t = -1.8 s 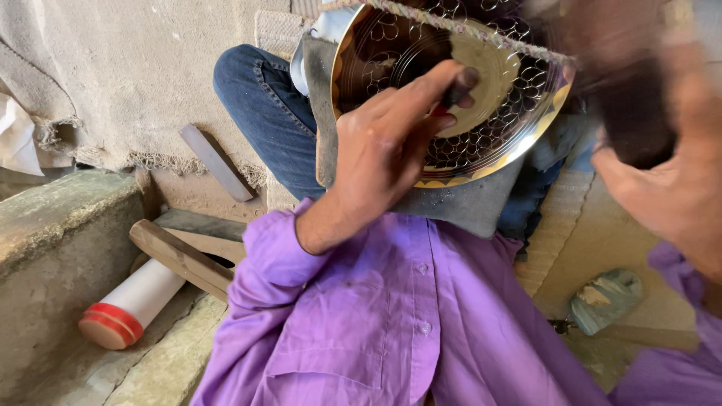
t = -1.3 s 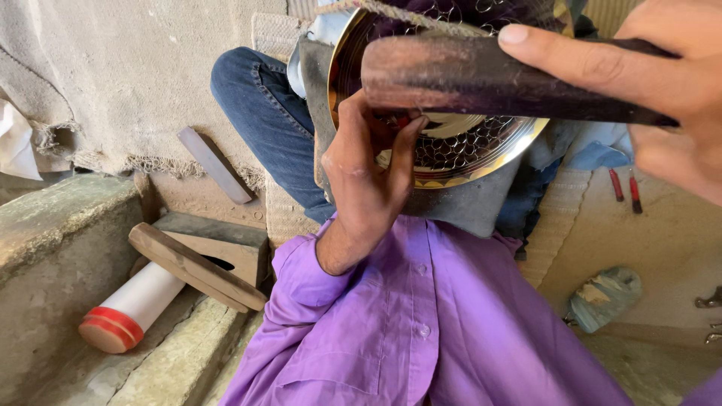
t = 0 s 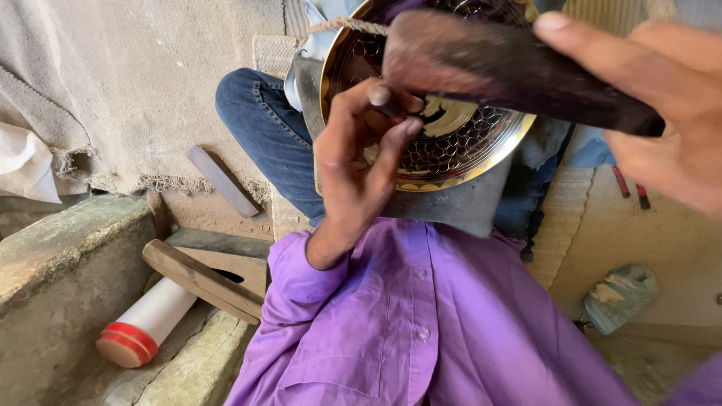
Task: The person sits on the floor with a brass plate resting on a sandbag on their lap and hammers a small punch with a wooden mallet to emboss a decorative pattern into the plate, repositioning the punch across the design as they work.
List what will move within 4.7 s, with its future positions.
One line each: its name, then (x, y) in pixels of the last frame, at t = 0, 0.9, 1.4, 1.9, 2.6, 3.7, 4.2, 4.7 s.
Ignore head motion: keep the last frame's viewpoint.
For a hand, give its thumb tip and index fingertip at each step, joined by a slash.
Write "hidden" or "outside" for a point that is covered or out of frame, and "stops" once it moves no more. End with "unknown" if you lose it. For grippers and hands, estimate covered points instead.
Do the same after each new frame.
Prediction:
dark wooden mallet: (519, 73) (672, 130) (537, 109) (590, 132) (512, 102) (661, 170) (527, 183) (585, 91)
small metal punch with red tape: (389, 108) (405, 106) (449, 120) (455, 125) (414, 114) (450, 126) (463, 164) (412, 112)
left hand: (411, 115)/(392, 83) (415, 125)/(398, 83) (441, 143)/(462, 81) (441, 151)/(475, 95) (417, 133)/(417, 75) (437, 152)/(458, 99) (440, 176)/(496, 147) (418, 134)/(412, 87)
right hand: (622, 115)/(572, 33) (598, 151)/(622, 141) (575, 172)/(589, 94) (567, 185)/(644, 139) (576, 160)/(573, 72) (579, 190)/(625, 141) (524, 220)/(567, 183) (590, 157)/(627, 119)

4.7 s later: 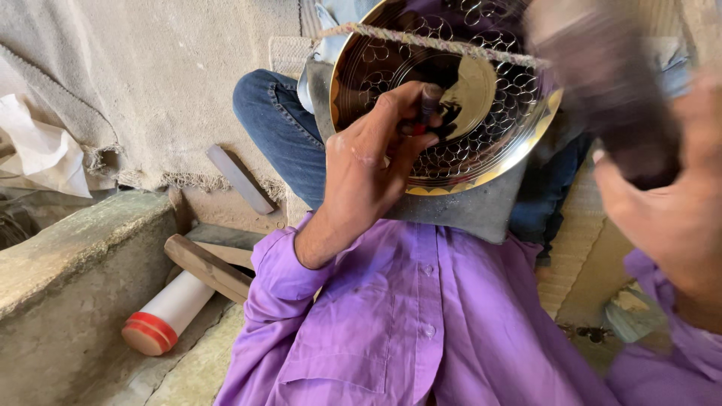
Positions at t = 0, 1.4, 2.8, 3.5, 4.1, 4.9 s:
dark wooden mallet: (609, 90) (571, 182) (494, 89) (540, 52) (640, 102) (607, 75)
small metal punch with red tape: (425, 113) (456, 131) (382, 140) (409, 121) (469, 138) (438, 117)
left hand: (431, 135)/(425, 87) (447, 156)/(484, 105) (405, 140)/(367, 118) (423, 143)/(403, 97) (453, 166)/(481, 109) (430, 146)/(444, 92)
right hand: (613, 159)/(654, 119) (533, 220)/(595, 179) (631, 105)/(516, 61) (624, 129)/(559, 38) (586, 206)/(615, 107) (584, 168)/(602, 64)

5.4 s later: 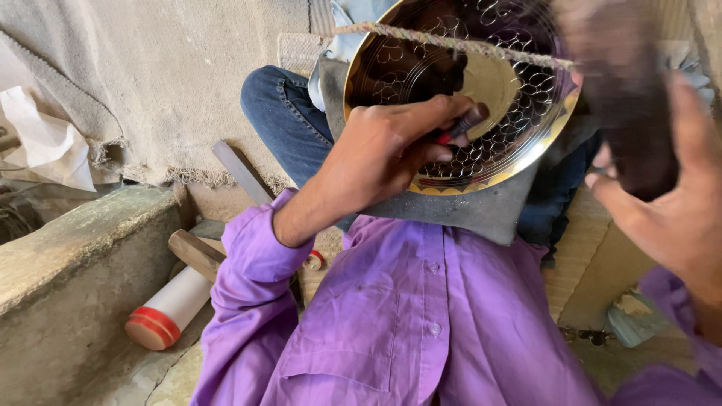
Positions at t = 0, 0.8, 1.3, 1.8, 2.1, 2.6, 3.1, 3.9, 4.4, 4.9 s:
dark wooden mallet: (623, 96) (557, 199) (611, 202) (540, 124) (538, 79) (674, 193) (595, 208) (566, 220) (552, 143) (556, 83)
small metal punch with red tape: (460, 126) (479, 161) (475, 165) (445, 115) (407, 114) (467, 137) (473, 178) (469, 176) (458, 124) (407, 109)
left hand: (447, 153)/(469, 105) (454, 180)/(507, 152) (453, 181)/(508, 154) (432, 139)/(446, 85) (413, 139)/(401, 91) (446, 156)/(489, 115) (437, 189)/(497, 174) (441, 187)/(501, 174) (434, 148)/(471, 101) (409, 137)/(405, 87)
right hand: (590, 179)/(643, 105) (520, 235)/(590, 198) (531, 223)/(566, 212) (585, 170)/(610, 101) (599, 151)/(578, 56) (608, 192)/(632, 191) (515, 232)/(550, 215) (517, 235)/(594, 219) (570, 198)/(603, 129) (585, 162)/(573, 85)

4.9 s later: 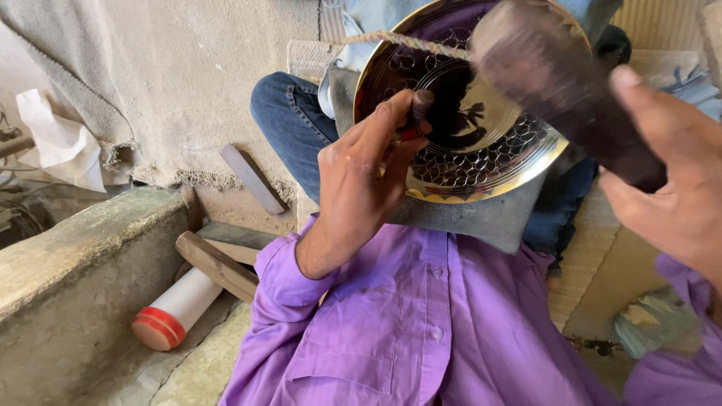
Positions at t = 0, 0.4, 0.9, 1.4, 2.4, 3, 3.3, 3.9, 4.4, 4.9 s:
dark wooden mallet: (564, 92) (665, 126) (609, 146) (631, 176) (653, 117) (667, 147) (715, 146) (721, 170) outside outside
small metal punch with red tape: (414, 116) (434, 206) hidden hidden (371, 137) (373, 137) (360, 117) (515, 112) stops
left hand: (416, 144)/(413, 95) (452, 239)/(462, 173) outside (433, 119)/(426, 101) (376, 141)/(360, 149) (380, 136)/(360, 149) (374, 137)/(367, 114) (533, 143)/(524, 86) (535, 138)/(521, 81) (533, 140)/(511, 84)
right hand: (592, 171)/(581, 96) (586, 190)/(690, 131) (552, 177)/(619, 133) (563, 207)/(630, 159) (537, 192)/(612, 109) (536, 208)/(614, 131) (577, 187)/(672, 132) (575, 174)/(644, 144) (661, 166)/outside outside

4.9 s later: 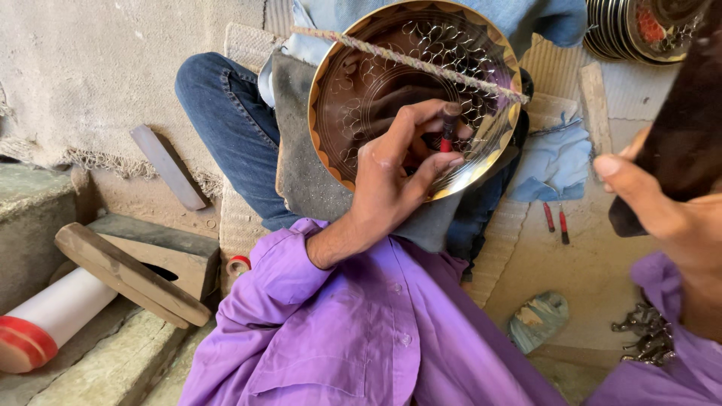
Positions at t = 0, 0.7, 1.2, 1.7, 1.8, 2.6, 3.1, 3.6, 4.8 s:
dark wooden mallet: (683, 130) (625, 131) (576, 171) (662, 217) (575, 168) (525, 103) (577, 128) (585, 177) (519, 105)
small metal punch with red tape: (448, 130) (491, 155) (491, 164) (493, 162) (488, 162) (431, 139) (476, 149) (485, 150) (422, 141)
left hand: (458, 155)/(443, 102) (478, 176)/(508, 125) (479, 178)/(515, 134) (478, 179)/(517, 142) (477, 178)/(516, 140) (440, 155)/(424, 116) (463, 175)/(489, 122) (467, 181)/(505, 133) (434, 154)/(416, 118)
right hand: (611, 169)/(625, 184) (623, 208)/(661, 158) (590, 222)/(632, 160) (608, 220)/(631, 204) (599, 222)/(623, 178) (615, 147)/(557, 76) (611, 193)/(615, 118) (563, 221)/(621, 176) (627, 133)/(552, 65)

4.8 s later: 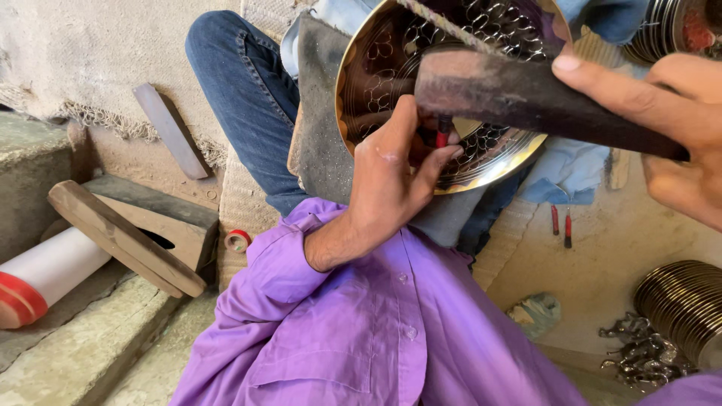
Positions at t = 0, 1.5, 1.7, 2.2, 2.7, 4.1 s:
dark wooden mallet: (547, 101) (658, 162) (651, 109) (549, 102) (618, 109) (582, 284)
small metal punch with red tape: (443, 130) (500, 150) (478, 128) (427, 133) (481, 124) (494, 199)
left hand: (454, 144)/(440, 105) (481, 170)/(523, 126) (466, 148)/(492, 96) (442, 137)/(421, 111) (472, 148)/(489, 99) (459, 199)/(522, 216)
right hand: (655, 142)/(590, 62) (585, 215)/(679, 166) (597, 186)/(631, 127) (654, 131)/(585, 81) (617, 179)/(684, 118) (510, 252)/(593, 276)

